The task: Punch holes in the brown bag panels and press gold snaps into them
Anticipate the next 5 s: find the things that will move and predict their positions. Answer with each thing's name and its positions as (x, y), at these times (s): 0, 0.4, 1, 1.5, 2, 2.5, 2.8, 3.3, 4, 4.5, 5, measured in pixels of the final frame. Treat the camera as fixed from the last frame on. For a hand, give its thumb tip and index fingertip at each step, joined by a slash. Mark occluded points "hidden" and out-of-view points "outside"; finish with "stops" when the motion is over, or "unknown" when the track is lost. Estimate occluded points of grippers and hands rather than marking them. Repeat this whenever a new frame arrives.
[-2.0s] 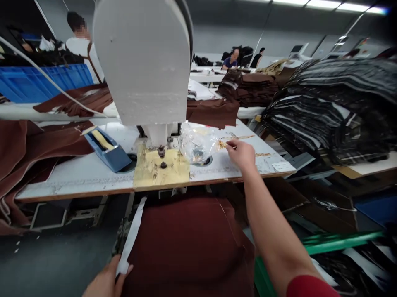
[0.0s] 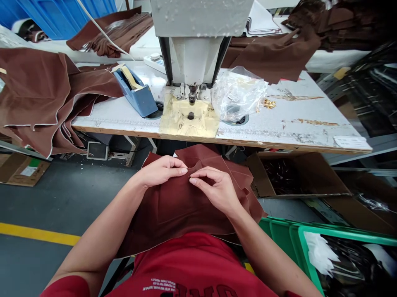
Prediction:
brown bag panel: (186, 206) (185, 205) (189, 184) (191, 183) (184, 226) (181, 245) (182, 240) (180, 237) (179, 235) (178, 222) (178, 225)
gold snap: hidden hidden hidden hidden (190, 192) (191, 206) (192, 205) (190, 203) (189, 202) (185, 186) (185, 189)
left hand: (190, 172)/(187, 179) (193, 178)/(191, 182) (186, 200)/(194, 195) (188, 194)/(195, 193) (192, 197)/(194, 178) (193, 215)/(195, 189) (193, 211)/(193, 189) (191, 209)/(191, 189) (187, 206)/(189, 187) (176, 195)/(180, 179) (181, 196)/(184, 181)
right hand: (192, 179)/(191, 178) (192, 180)/(192, 178) (204, 199)/(200, 197) (200, 195)/(197, 195) (197, 196)/(186, 179) (196, 207)/(184, 191) (196, 210)/(186, 193) (194, 206)/(186, 192) (194, 206)/(184, 189) (195, 189)/(184, 175) (192, 194)/(182, 176)

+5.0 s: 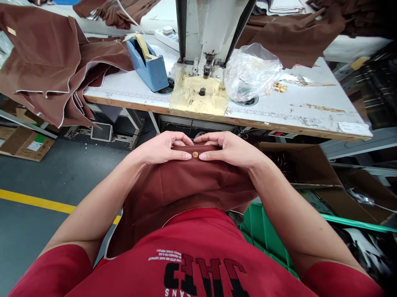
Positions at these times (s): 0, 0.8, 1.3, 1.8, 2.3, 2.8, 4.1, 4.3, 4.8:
brown bag panel: (187, 183) (188, 184) (171, 172) (182, 170) (206, 137) (208, 128) (172, 146) (174, 147) (175, 149)
gold snap: (195, 154) (195, 155) hidden hidden hidden hidden (159, 139) (161, 142) (164, 143)
left hand: (192, 158)/(194, 149) (192, 159)/(193, 152) (162, 130)/(157, 134) (177, 140)/(177, 132) (200, 94)/(197, 103) (201, 82)/(197, 89) (159, 135)/(160, 143) (160, 141)/(157, 143) (162, 142)/(158, 144)
right hand: (202, 158)/(193, 144) (200, 157)/(191, 143) (166, 151)/(171, 130) (189, 147)/(191, 131) (211, 97)/(207, 102) (210, 83)/(209, 92) (153, 52)/(154, 56) (153, 54)/(154, 53) (155, 55)/(159, 62)

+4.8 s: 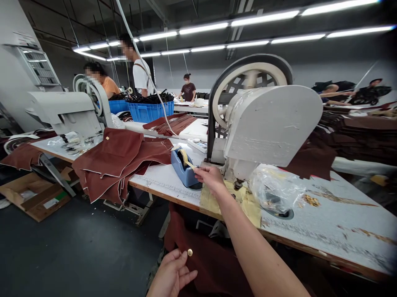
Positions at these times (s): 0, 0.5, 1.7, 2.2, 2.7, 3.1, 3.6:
brown bag panel: (198, 256) (203, 262) hidden (119, 139) (119, 150) stops
gold snap: (190, 252) (196, 245) hidden hidden hidden hidden hidden
left hand: (188, 251)/(183, 251) (194, 242)/(192, 249) unknown
right hand: (193, 167)/(195, 171) (198, 174)/(198, 177) (255, 209)/(250, 210) unknown

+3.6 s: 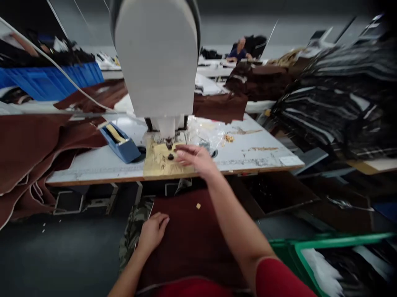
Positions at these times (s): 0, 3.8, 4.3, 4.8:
stack of brown bag panels: (186, 239) outside outside (9, 245)
left hand: (166, 218)/(169, 219) outside outside outside

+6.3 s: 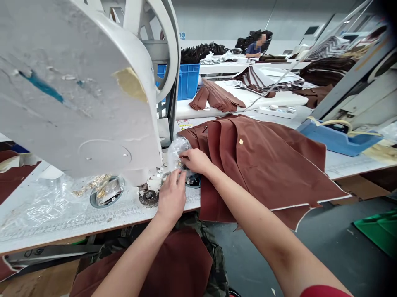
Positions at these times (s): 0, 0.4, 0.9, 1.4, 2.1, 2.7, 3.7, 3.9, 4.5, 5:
small snap part: hidden hidden hidden hidden hidden (178, 203) (174, 205) (170, 207) (165, 207) (167, 212)
left hand: (181, 182)/(187, 172) (182, 179)/(188, 172) (170, 215)/(176, 204) (165, 210)/(169, 202) (166, 209)/(169, 206) (169, 207)/(172, 205) (174, 208)/(177, 204) (168, 211)/(171, 208) (166, 209)/(166, 205) (170, 216)/(172, 211)
right hand: (183, 158)/(179, 158) (187, 156)/(182, 155) (179, 184)/(175, 184) (173, 189)/(172, 188) (182, 180)/(182, 180) (181, 205)/(178, 203) (188, 183)/(185, 180) (189, 165)/(185, 162) (172, 195)/(171, 195) (167, 213)/(170, 210)

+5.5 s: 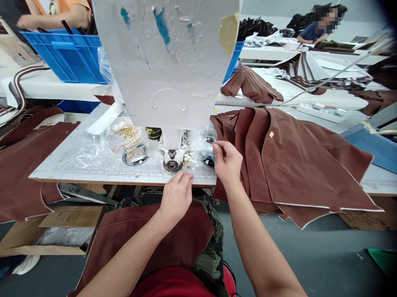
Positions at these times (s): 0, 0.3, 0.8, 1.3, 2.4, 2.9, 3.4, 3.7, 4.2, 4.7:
small snap part: hidden hidden (204, 163) (204, 177) hidden hidden hidden hidden hidden hidden
small snap part: hidden hidden hidden hidden hidden (209, 162) (205, 170) (203, 173) (200, 175) hidden
left hand: (190, 181)/(195, 179) (185, 180)/(190, 177) (192, 171)/(194, 169) (202, 169)/(201, 173) (191, 180)/(195, 180) (198, 169)/(200, 167) (198, 169)/(200, 168) (205, 169)/(204, 173) (201, 173)/(202, 177) (191, 179)/(194, 180)
right hand: (214, 147)/(210, 145) (196, 159)/(193, 157) (205, 163)/(205, 163) (205, 177)/(204, 177) (202, 152)/(198, 149) (209, 161)/(210, 162) (207, 172)/(206, 172) (206, 176)/(206, 176) (204, 174)/(202, 175) (192, 159)/(189, 158)

